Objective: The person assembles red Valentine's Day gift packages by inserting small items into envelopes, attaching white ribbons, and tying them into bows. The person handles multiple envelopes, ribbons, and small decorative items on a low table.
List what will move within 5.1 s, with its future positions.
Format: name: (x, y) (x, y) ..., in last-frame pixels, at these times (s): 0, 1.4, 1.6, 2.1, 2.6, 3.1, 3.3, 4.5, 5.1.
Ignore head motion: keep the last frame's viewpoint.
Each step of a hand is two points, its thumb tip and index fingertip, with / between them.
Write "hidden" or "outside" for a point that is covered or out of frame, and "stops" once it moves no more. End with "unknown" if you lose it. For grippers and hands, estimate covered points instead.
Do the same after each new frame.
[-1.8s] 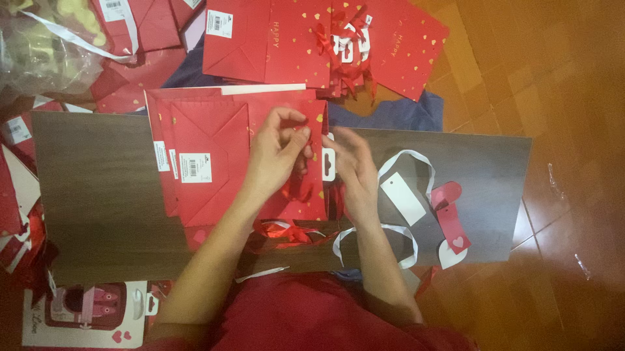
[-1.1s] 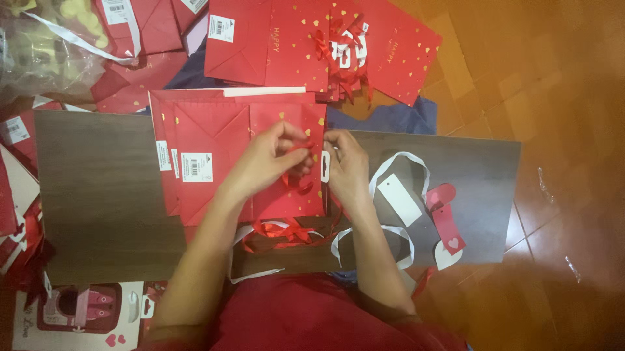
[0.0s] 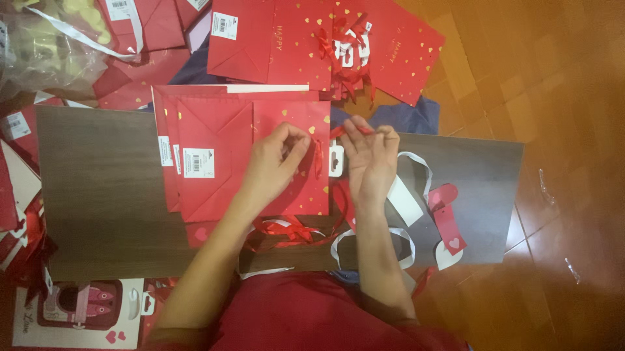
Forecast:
red gift bag with gold hearts: (254, 159) (283, 53) stops
red ribbon: (332, 138) (336, 68) stops
red ribbon: (298, 232) (298, 232) (298, 232) (293, 230) (339, 222) (326, 218) (330, 213) (291, 147) (293, 165)
left hand: (306, 140)/(304, 143) (322, 175)/(309, 123) (318, 169)/(304, 122) (312, 162)/(303, 132) (313, 164)/(306, 140) (304, 167)/(307, 146) (305, 168)/(308, 145) (254, 115)/(247, 115) (284, 119)/(293, 110)
right hand: (381, 133)/(380, 129) (355, 160)/(353, 151) (323, 214)/(323, 199) (315, 223)/(315, 215) (395, 175)/(393, 165) (332, 167)/(334, 159) (328, 173)/(328, 165) (320, 171)/(326, 159) (322, 180)/(312, 173)

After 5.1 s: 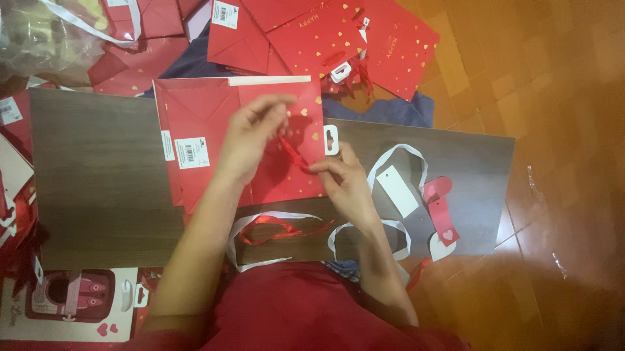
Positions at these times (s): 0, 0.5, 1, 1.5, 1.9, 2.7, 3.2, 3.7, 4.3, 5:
red gift bag with gold hearts: (250, 146) (249, 149) (249, 150) (251, 150) (254, 150) (255, 149) (275, 136) (293, 37) stops
cream and red gift bag with pink picture: (234, 82) (234, 82) (234, 82) (234, 82) (234, 82) (234, 82) (234, 82) (234, 82) (245, 137) (249, 143)
red ribbon: (293, 153) (300, 157) (302, 153) (302, 152) (305, 150) (328, 146) (345, 131) (342, 49) stops
red ribbon: (275, 229) (275, 229) (275, 229) (275, 229) (275, 229) (275, 229) (275, 229) (275, 229) (275, 229) (314, 178)
left hand: (285, 108)/(294, 100) (301, 129)/(292, 118) (307, 129)/(298, 119) (306, 121)/(301, 117) (308, 116)/(303, 113) (320, 171)/(319, 124) (294, 138)/(299, 117) (311, 142)/(309, 123) (311, 147)/(304, 107) (312, 144)/(308, 134)
right hand: (320, 171)/(311, 164) (325, 170)/(333, 125) (327, 142)/(323, 125) (318, 142)/(317, 129) (334, 133)/(334, 129) (366, 137)/(362, 130) (361, 155)/(362, 149) (368, 124)/(379, 100) (313, 237)/(315, 226) (342, 146)/(343, 146)

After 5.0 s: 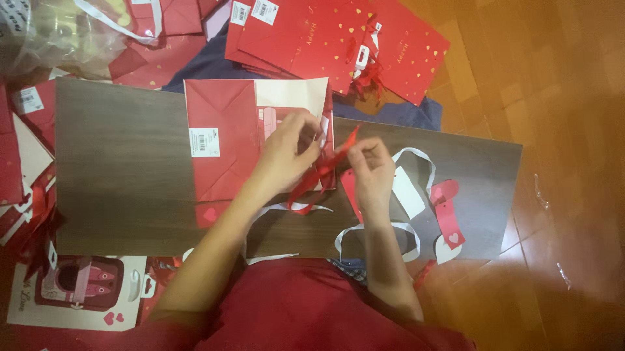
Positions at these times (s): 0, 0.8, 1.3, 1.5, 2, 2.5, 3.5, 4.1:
red ribbon: (324, 171) (341, 194) (342, 188) (340, 192) (332, 193) (329, 194) (335, 204) (311, 143)
left hand: (320, 143)/(317, 132) (314, 147)/(315, 131) (340, 171)/(327, 125) (330, 163)/(324, 123) (315, 168)/(316, 130) (315, 171)/(319, 131) (314, 175)/(309, 164) (281, 122)/(284, 127)
right hand: (350, 146)/(351, 145) (339, 148)/(336, 140) (350, 143)/(349, 138) (342, 150)/(341, 139) (333, 157)/(330, 154) (328, 160)/(324, 157) (330, 162)/(332, 152) (326, 160)/(318, 148)

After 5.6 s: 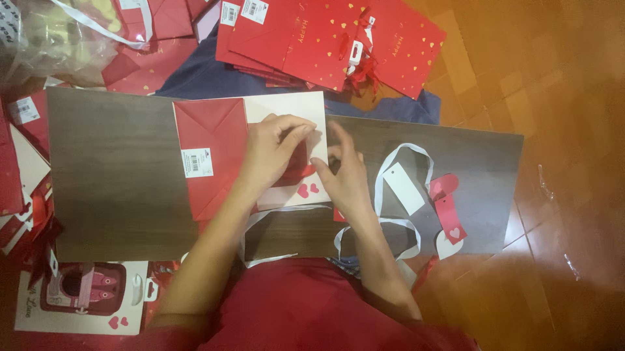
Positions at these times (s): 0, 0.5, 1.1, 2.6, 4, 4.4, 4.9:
cream and red gift bag with pink picture: (252, 153) (250, 154) (270, 148) (264, 152) (261, 153) stops
red ribbon: (301, 168) (301, 169) (319, 170) (315, 169) (321, 165) (322, 169) (317, 174)
left hand: (306, 127)/(309, 122) (303, 118)/(302, 113) (283, 123)/(287, 109) (311, 132)/(314, 122) (315, 136)/(314, 131) (316, 140)/(314, 138) (318, 137)/(318, 134)
right hand: (314, 164)/(331, 127) (315, 162)/(324, 139) (335, 152)/(342, 141) (329, 157)/(337, 123) (328, 159)/(334, 126) (327, 162)/(325, 133) (331, 139)/(327, 128)

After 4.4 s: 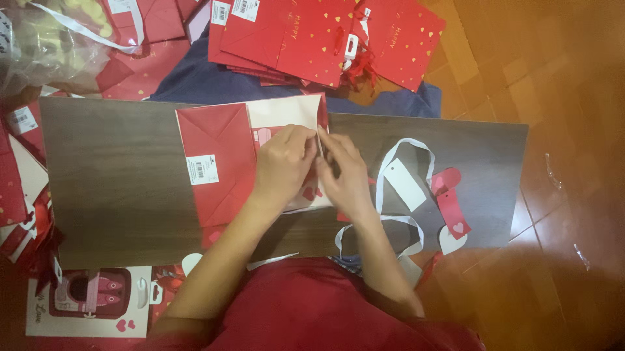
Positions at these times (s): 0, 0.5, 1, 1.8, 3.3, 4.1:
cream and red gift bag with pink picture: (254, 159) (254, 159) (253, 162) (254, 161) (428, 145) (428, 145)
red ribbon: (312, 171) (309, 176) (310, 155) (313, 150) (313, 50) (313, 50)
red gift bag with gold hearts: (404, 41) (404, 41) (404, 41) (404, 41) (352, 60) (489, 62)
left hand: (310, 140)/(308, 138) (313, 137)/(313, 133) (286, 112)/(305, 121) (307, 156)/(297, 114) (342, 150)/(344, 125) (301, 105)/(308, 94)
right hand: (323, 161)/(319, 132) (326, 137)/(323, 127) (352, 128)/(352, 121) (338, 175)/(333, 171) (363, 76)/(389, 59) (484, 94)/(490, 108)

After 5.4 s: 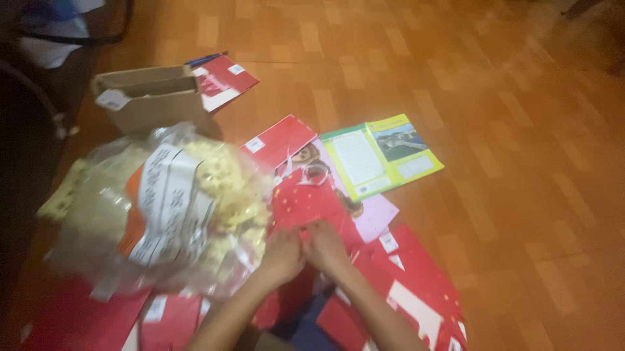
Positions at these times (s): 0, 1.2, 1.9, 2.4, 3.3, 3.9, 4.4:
red gift bags with white ribbon handles: (308, 210) (344, 257) outside outside outside outside outside
left hand: (300, 253)/(295, 232) (318, 265)/(274, 215) outside outside outside outside outside
right hand: (304, 241)/(304, 230) (377, 275)/(373, 252) outside outside outside outside outside

